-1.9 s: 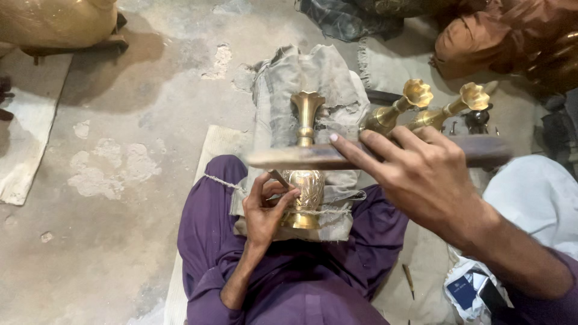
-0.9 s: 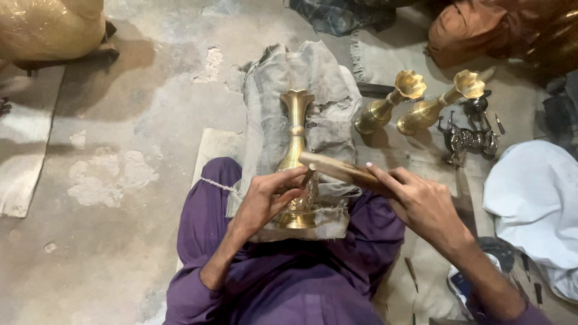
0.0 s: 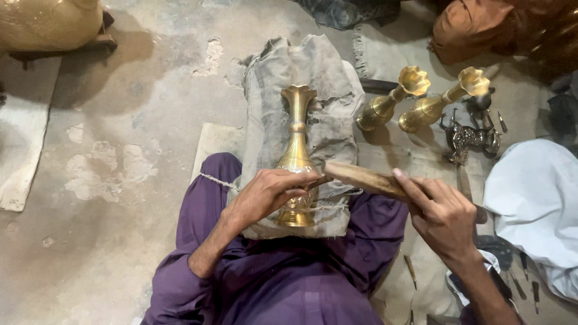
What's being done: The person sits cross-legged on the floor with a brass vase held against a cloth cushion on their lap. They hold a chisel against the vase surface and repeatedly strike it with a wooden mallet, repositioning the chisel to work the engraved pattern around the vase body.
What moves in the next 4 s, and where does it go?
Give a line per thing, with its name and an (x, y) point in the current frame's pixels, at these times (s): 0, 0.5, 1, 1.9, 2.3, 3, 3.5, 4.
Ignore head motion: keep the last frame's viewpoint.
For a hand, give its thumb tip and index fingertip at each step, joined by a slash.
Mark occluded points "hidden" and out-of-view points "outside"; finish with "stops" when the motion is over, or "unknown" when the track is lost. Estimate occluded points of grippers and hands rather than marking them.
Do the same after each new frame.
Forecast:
small metal chisel: (318, 182) (313, 181) (307, 174) (295, 177) (297, 172) (304, 170) stops
wooden stick mallet: (404, 190) (403, 185) (410, 183) (398, 172) (390, 165) (402, 179) stops
left hand: (305, 197)/(320, 173) (303, 196)/(314, 172) (298, 189)/(305, 164) (294, 186)/(297, 159) stops
right hand: (411, 200)/(398, 173) (406, 189)/(396, 166) (416, 195)/(395, 162) (399, 180)/(375, 154) (402, 188)/(385, 146) (405, 186)/(380, 155) (405, 183)/(385, 151) (406, 191)/(389, 154)

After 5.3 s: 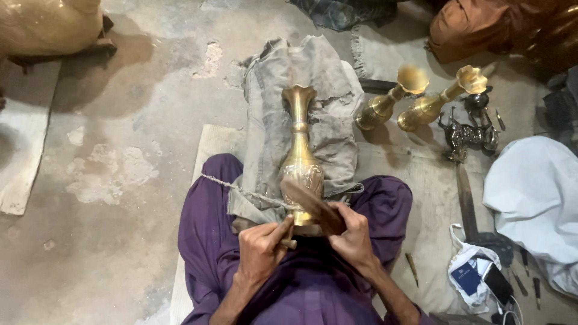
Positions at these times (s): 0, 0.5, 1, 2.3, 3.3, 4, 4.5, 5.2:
small metal chisel: (287, 243) (283, 243) (243, 178) (291, 169) (300, 171) (303, 172) (305, 173) (307, 174)
wooden stick mallet: (316, 208) (313, 210) (431, 200) (368, 182) (400, 176) (395, 168) stops
thin twisted rope: (269, 200) (269, 200) (278, 205) (233, 185) stops
left hand: (293, 235)/(293, 215) (284, 232)/(286, 214) (251, 179)/(253, 171) (293, 184)/(289, 151) (299, 187)/(299, 160) (298, 188)/(301, 161) stops
right hand: (327, 226)/(327, 205) (319, 223)/(326, 205) (362, 212)/(375, 201) (371, 207)/(377, 172) (406, 193)/(393, 153) (405, 190)/(396, 150) (405, 190)/(401, 150) (406, 191)/(404, 152)

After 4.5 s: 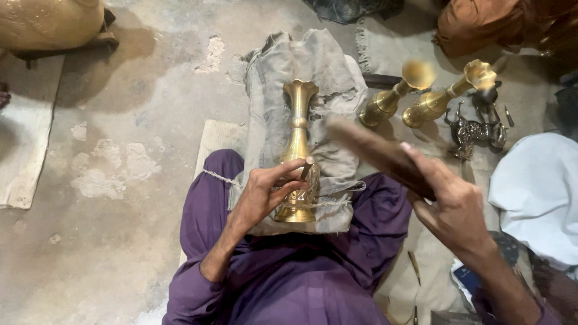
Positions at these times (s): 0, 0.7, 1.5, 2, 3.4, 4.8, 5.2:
small metal chisel: (306, 170) (308, 171) (310, 172) (312, 173) (305, 159) stops
wooden stick mallet: (397, 165) (398, 166) (402, 168) (401, 171) (393, 145) (377, 136) (372, 151)
right hand: (408, 188)/(404, 147) (409, 190)/(407, 150) (411, 191)/(399, 155) (414, 192)/(399, 156) (404, 161)/(383, 120) (397, 151)/(384, 113) (392, 157)/(374, 128)

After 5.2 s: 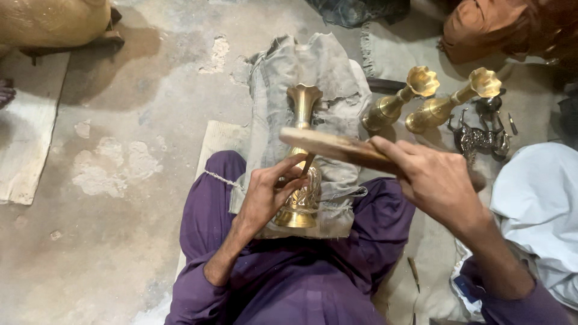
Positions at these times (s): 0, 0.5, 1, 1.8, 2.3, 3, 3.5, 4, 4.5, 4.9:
small metal chisel: (307, 164) (307, 165) (308, 166) (308, 172) (303, 171) (303, 173) (303, 169) (304, 171) (290, 173) (293, 179)
wooden stick mallet: (375, 157) (373, 148) (388, 127) (395, 150) (392, 156) (394, 172) (388, 162) (404, 175) (397, 177) (402, 164)
left hand: (305, 183)/(306, 152) (304, 185)/(305, 156) (303, 185)/(304, 157) (300, 187)/(308, 159) (298, 186)/(302, 159) (300, 186)/(302, 161) (304, 187)/(302, 158) (304, 186)/(303, 158) (297, 187)/(289, 161) (298, 188)/(289, 166)
right hand: (394, 164)/(377, 134) (390, 166)/(370, 132) (394, 171)/(386, 131) (401, 179)/(393, 135) (399, 182)/(393, 139) (409, 187)/(392, 151) (400, 184)/(387, 144) (410, 184)/(391, 142) (404, 183)/(375, 152) (397, 167)/(367, 134)

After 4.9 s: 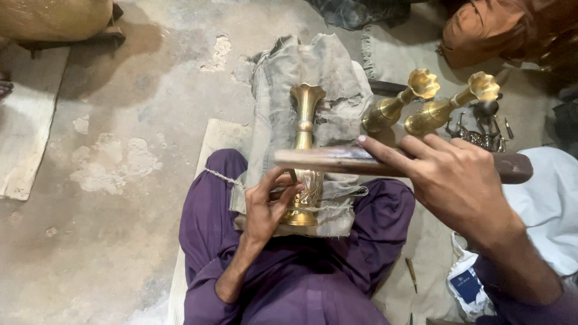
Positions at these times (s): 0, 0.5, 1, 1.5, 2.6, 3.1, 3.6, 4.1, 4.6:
small metal chisel: (294, 178) (289, 177) (289, 177) (313, 175) (327, 183) (322, 182) (238, 201) (264, 223) (300, 230)
wooden stick mallet: (403, 164) (399, 163) (398, 167) (392, 182) (404, 194) (395, 195) (377, 227) hidden hidden
left hand: (299, 187)/(290, 165) (298, 188)/(286, 165) (298, 189)/(285, 166) (307, 192)/(312, 164) (312, 197)/(330, 176) (309, 195)/(321, 173) (252, 203)/(250, 195) (276, 218)/(275, 208) (296, 225)/(297, 214)
right hand: (398, 167)/(370, 133) (387, 166)/(358, 135) (393, 174)/(366, 141) (404, 191)/(378, 154) (407, 205)/(401, 176) (406, 206)/(405, 177) (360, 237)/(377, 212) (333, 231)/(339, 219) (325, 217)/(325, 208)

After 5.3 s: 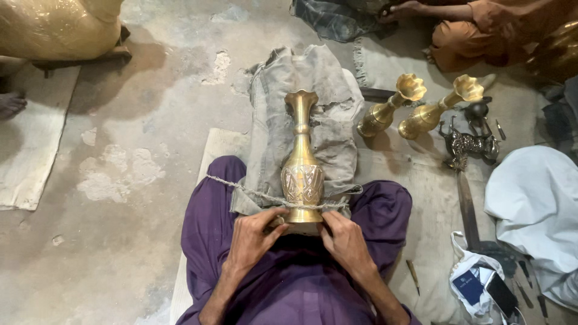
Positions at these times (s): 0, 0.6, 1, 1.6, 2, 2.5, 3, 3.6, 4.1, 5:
small metal chisel: (276, 221) (272, 215) (268, 217) (243, 175) (275, 142) (302, 144) (305, 145) (306, 144) (308, 144) (313, 146)
wooden stick mallet: hidden hidden hidden hidden hidden (379, 236) (409, 160) (388, 134) (387, 132) (394, 134)
thin twisted rope: (275, 200) (279, 211) (278, 208) (279, 206) (281, 212) stops
left hand: (290, 226)/(286, 206) (290, 220)/(280, 204) (290, 223)/(279, 196) (247, 169)/(242, 159) (285, 161)/(270, 132) (304, 166)/(302, 140) (307, 169)/(303, 142) (308, 166)/(304, 140) (309, 166)/(309, 140) (310, 168)/(312, 138)
right hand: (320, 224)/(322, 215) (327, 215)/(328, 202) (321, 225)/(327, 209) (311, 228)/(312, 223) (359, 231)/(362, 222) (376, 235)/(372, 233) (400, 181)/(407, 150) (390, 150)/(371, 113) (390, 154)/(379, 116) (400, 162)/(385, 118)

